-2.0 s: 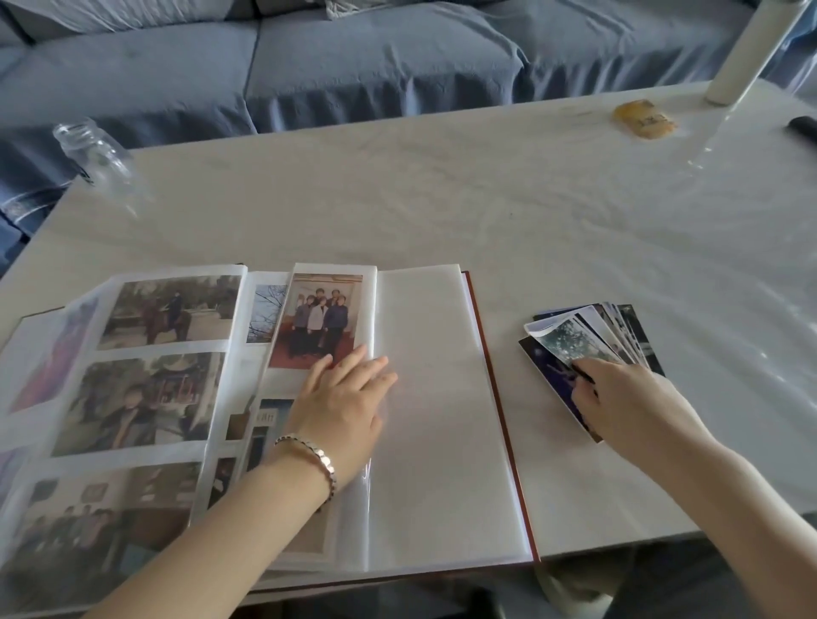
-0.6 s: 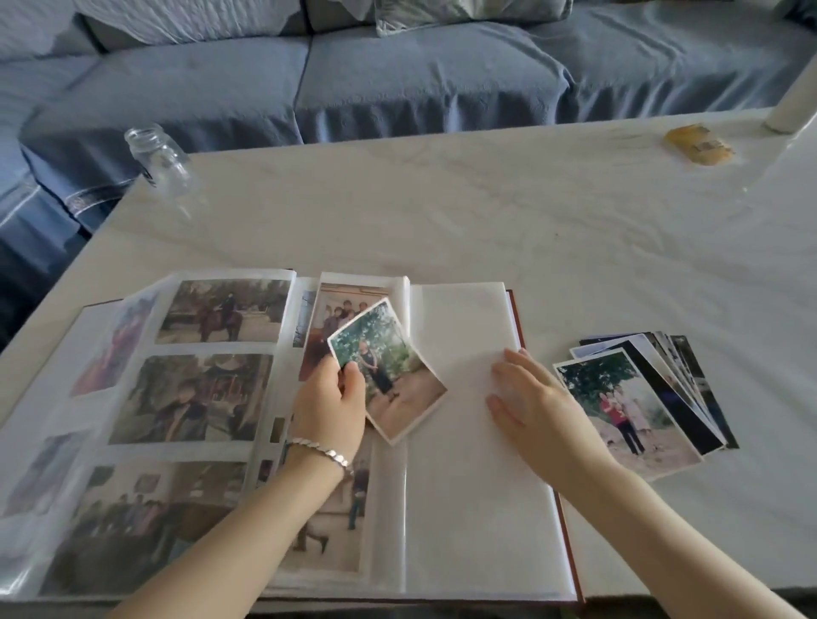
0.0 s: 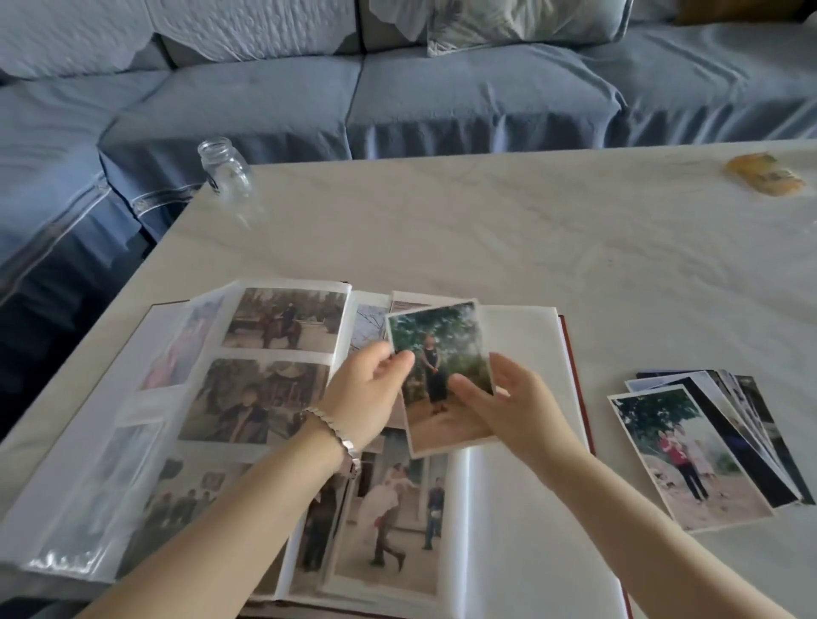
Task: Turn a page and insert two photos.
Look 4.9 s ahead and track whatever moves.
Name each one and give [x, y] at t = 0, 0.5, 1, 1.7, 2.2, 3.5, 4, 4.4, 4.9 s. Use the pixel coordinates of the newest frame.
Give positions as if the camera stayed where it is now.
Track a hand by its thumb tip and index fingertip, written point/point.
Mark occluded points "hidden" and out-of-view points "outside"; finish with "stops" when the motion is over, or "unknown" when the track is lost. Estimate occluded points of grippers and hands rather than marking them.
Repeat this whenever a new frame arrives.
photo of a woman in a dark dress among trees: [442, 376] [471, 406] [467, 401] [406, 408] [438, 364] [450, 353] [483, 355] [527, 360] [528, 360]
album page with a red group photo on its flap: [402, 459] [413, 433] [345, 405] [230, 435] [228, 408] stops
left hand: [407, 341]/[386, 378] [408, 378]/[373, 357] [328, 349]/[316, 347] [265, 372]/[237, 326] [420, 363]/[406, 360] [433, 351]/[419, 282] [439, 340]/[433, 347] [486, 358]/[496, 359] [483, 359]/[496, 363]
right hand: [447, 380]/[449, 368] [482, 392]/[475, 413] [479, 390]/[467, 410] [419, 391]/[416, 413] [516, 376]/[503, 373] [541, 416]/[537, 385] [541, 419]/[537, 391] [538, 415]/[558, 365] [534, 416]/[564, 361]

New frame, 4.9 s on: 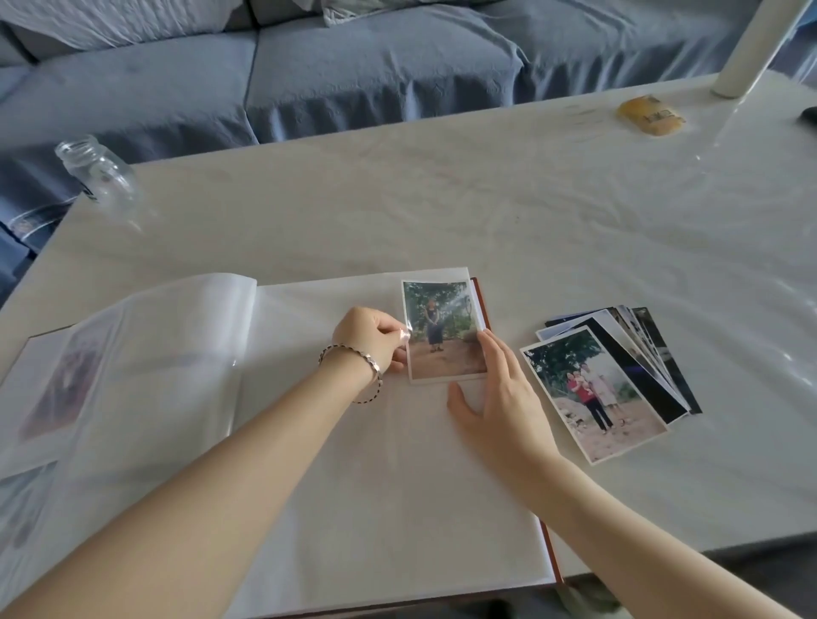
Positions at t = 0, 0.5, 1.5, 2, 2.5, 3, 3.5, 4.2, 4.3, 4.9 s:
photo of two women in red and pink: [592, 393] [592, 393] [461, 366] [336, 400] [340, 422] [390, 493] [406, 493] [449, 493] [448, 492] [473, 489]
left hand: [399, 335]/[412, 338] [442, 355]/[465, 318] [485, 386]/[502, 395] [286, 382]/[268, 318] [291, 410]/[292, 354] [338, 453]/[347, 418] [368, 440]/[382, 404] [393, 446]/[404, 407] [393, 460]/[403, 410] [423, 465]/[419, 447]
right hand: [452, 383]/[475, 324] [472, 391]/[479, 338] [499, 405]/[486, 381] [463, 410]/[465, 357] [460, 412]/[479, 355] [460, 413]/[479, 357] [460, 415]/[477, 356] [498, 395]/[480, 361] stops

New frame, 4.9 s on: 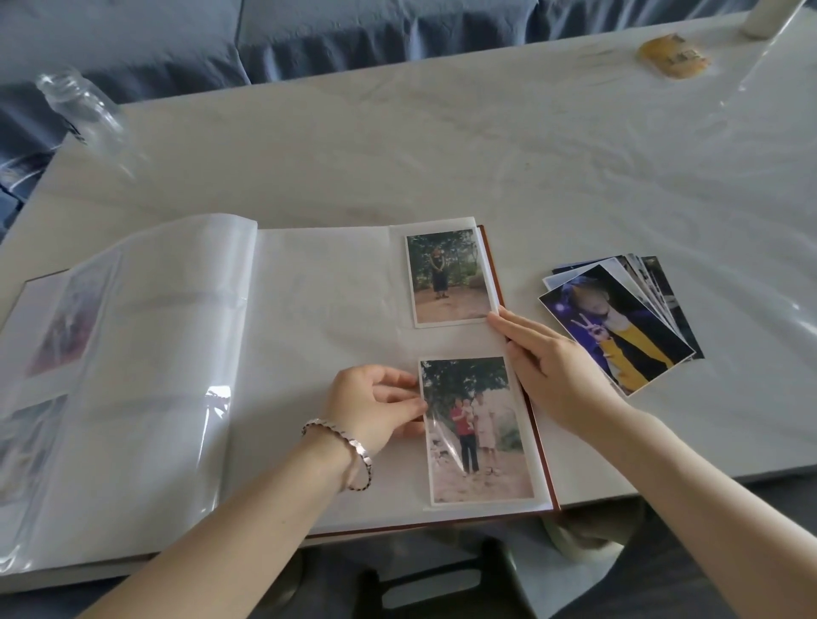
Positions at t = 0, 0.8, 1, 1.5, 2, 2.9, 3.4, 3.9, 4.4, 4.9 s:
photo of a woman in a dark dress among trees: [448, 277] [448, 277] [448, 277] [448, 277] [434, 254] hidden hidden hidden hidden hidden
photo of a person in yellow making a peace sign: [615, 328] [615, 328] [615, 328] [615, 328] [615, 328] [592, 322] [605, 329] [562, 319] [455, 246] [410, 243]
white album page with a fold-out sleeve flap: [379, 364] [379, 364] [379, 364] [379, 364] [387, 362] [326, 379] [318, 370] stops
left hand: [428, 404]/[424, 387] [444, 395]/[427, 400] [439, 391]/[427, 407] [434, 400]/[423, 410] [418, 341]/[401, 331] [387, 355]/[406, 350] [586, 324]/[553, 312] [499, 265]/[501, 263] [339, 316]/[327, 260] [346, 318]/[333, 290]
right hand: [505, 340]/[486, 306] [504, 341]/[486, 307] [505, 343]/[487, 307] [504, 342]/[487, 306] [461, 343]/[435, 324] [599, 325]/[589, 315] [575, 357]/[585, 306] [592, 315]/[584, 330] [482, 254]/[474, 266] [436, 247]/[432, 257]

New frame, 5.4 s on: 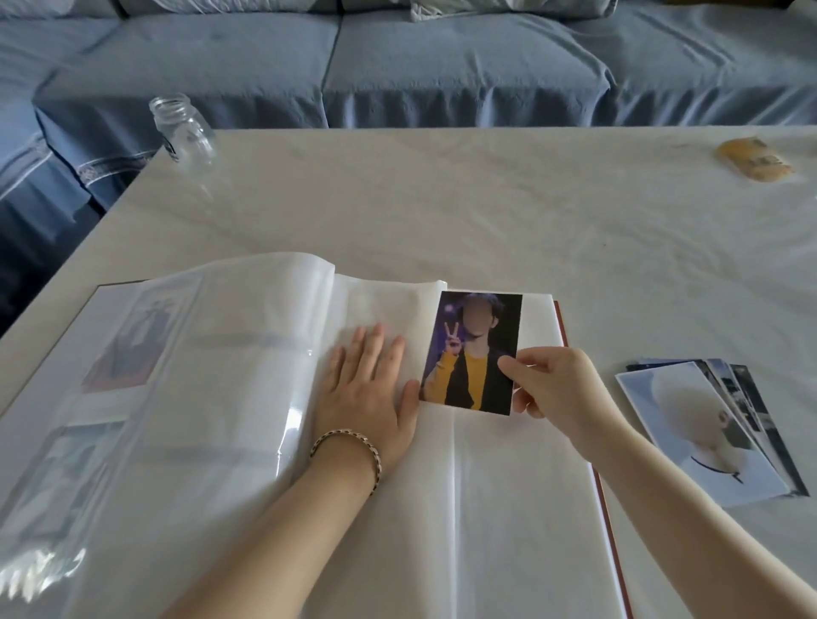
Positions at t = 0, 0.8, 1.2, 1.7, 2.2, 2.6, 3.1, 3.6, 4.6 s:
photo of a person in yellow making a peace sign: [472, 351] [432, 337] [396, 338] [382, 339] stops
pale close-up portrait photo: [700, 431] [700, 431] [700, 431] [700, 431] [700, 431] [700, 431] [700, 431] [674, 409] [680, 439]
left hand: [413, 370]/[399, 317] [399, 424]/[349, 328] [390, 444]/[354, 326] [388, 443]/[358, 328] [392, 444]/[362, 333] [390, 442]/[363, 332] [404, 398]/[398, 360] [445, 402]/[425, 370] [621, 404]/[617, 399]
right hand: [500, 353]/[499, 378] [470, 334]/[468, 329] [434, 340]/[432, 339] [426, 341]/[419, 352] [414, 345]/[422, 358] [418, 350]/[413, 354] [517, 384]/[502, 374] [650, 439]/[661, 418] [678, 488]/[662, 444]

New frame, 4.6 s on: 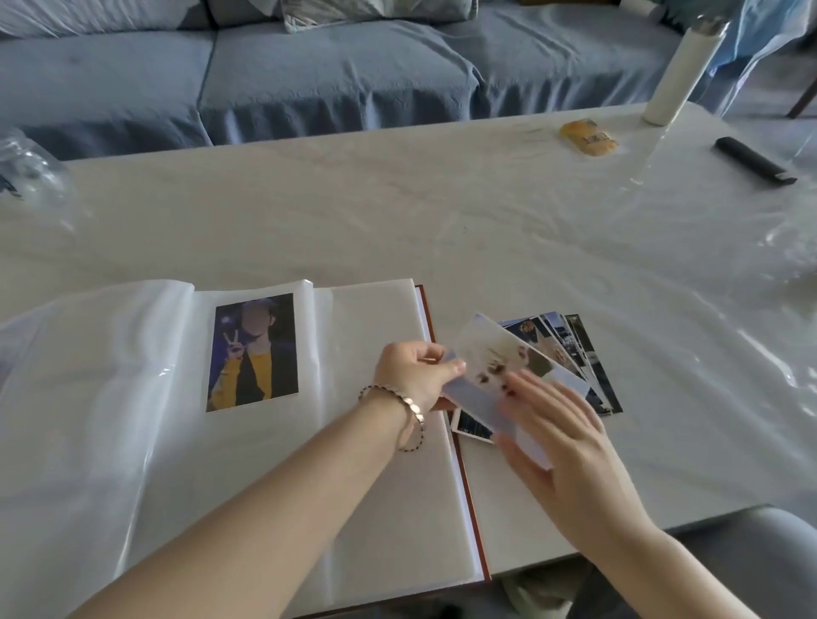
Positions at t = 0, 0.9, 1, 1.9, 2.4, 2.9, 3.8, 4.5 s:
pale close-up portrait photo: [513, 387] [358, 411] [355, 409] [318, 446] [279, 513] [317, 442] [271, 538] [195, 554]
left hand: [463, 366]/[458, 363] [248, 404]/[256, 354] [244, 411]/[253, 359] [236, 414]/[246, 366] [244, 406]/[247, 364] [241, 404]/[246, 364] [237, 403]/[243, 364] [192, 406]/[246, 361]
right hand: [493, 428]/[491, 394] [401, 401]/[408, 395] [399, 402]/[407, 393] [374, 431]/[380, 427] [343, 492]/[351, 489] [382, 424]/[388, 419] [342, 510]/[352, 511] [315, 475]/[310, 477]

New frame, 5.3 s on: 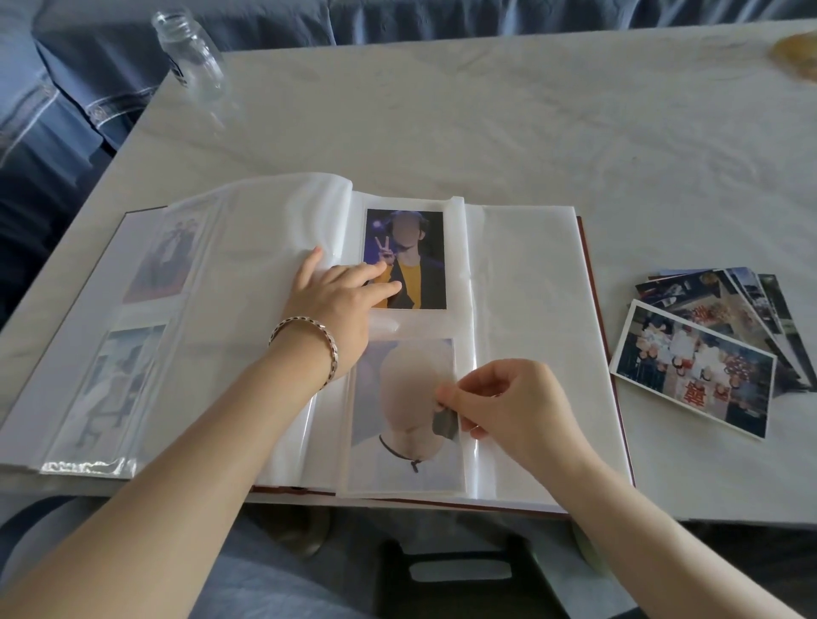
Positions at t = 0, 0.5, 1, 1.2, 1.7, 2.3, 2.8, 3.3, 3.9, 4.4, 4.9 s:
photo of a person in yellow making a peace sign: [405, 259] [405, 259] [405, 259] [405, 259] [405, 259] [428, 256] hidden hidden hidden hidden hidden
pale close-up portrait photo: [406, 415] [408, 420] [377, 439] [377, 439] [377, 439] [447, 425] hidden hidden hidden hidden hidden
album page with a red group photo on its flap: [226, 323] [226, 323] [226, 323] [226, 323] [226, 323] [226, 323] [226, 323] [226, 323] [232, 343] [161, 333] [416, 287]
white album page with a fold-out sleeve flap: [398, 334] [398, 334] [398, 334] [398, 334] [398, 334] [422, 341] [457, 355] [439, 321] stops
left hand: [358, 296]/[403, 264] [357, 298]/[394, 282] [259, 291]/[178, 277] [253, 302]/[184, 288] [237, 308]/[196, 292] [388, 328]/[394, 331] [346, 284]/[345, 263] [206, 323]/[115, 321] [183, 325]/[107, 328] [95, 293]/[107, 265] [431, 232]/[473, 230]
right hand: [432, 384]/[447, 394] [441, 389]/[459, 391] [352, 371]/[429, 279] [324, 357]/[421, 279] [381, 363]/[437, 271] [478, 324]/[469, 277] [470, 276]/[471, 217] [240, 370]/[249, 284] [240, 375]/[250, 290] [257, 316]/[260, 281] [404, 207]/[418, 183]

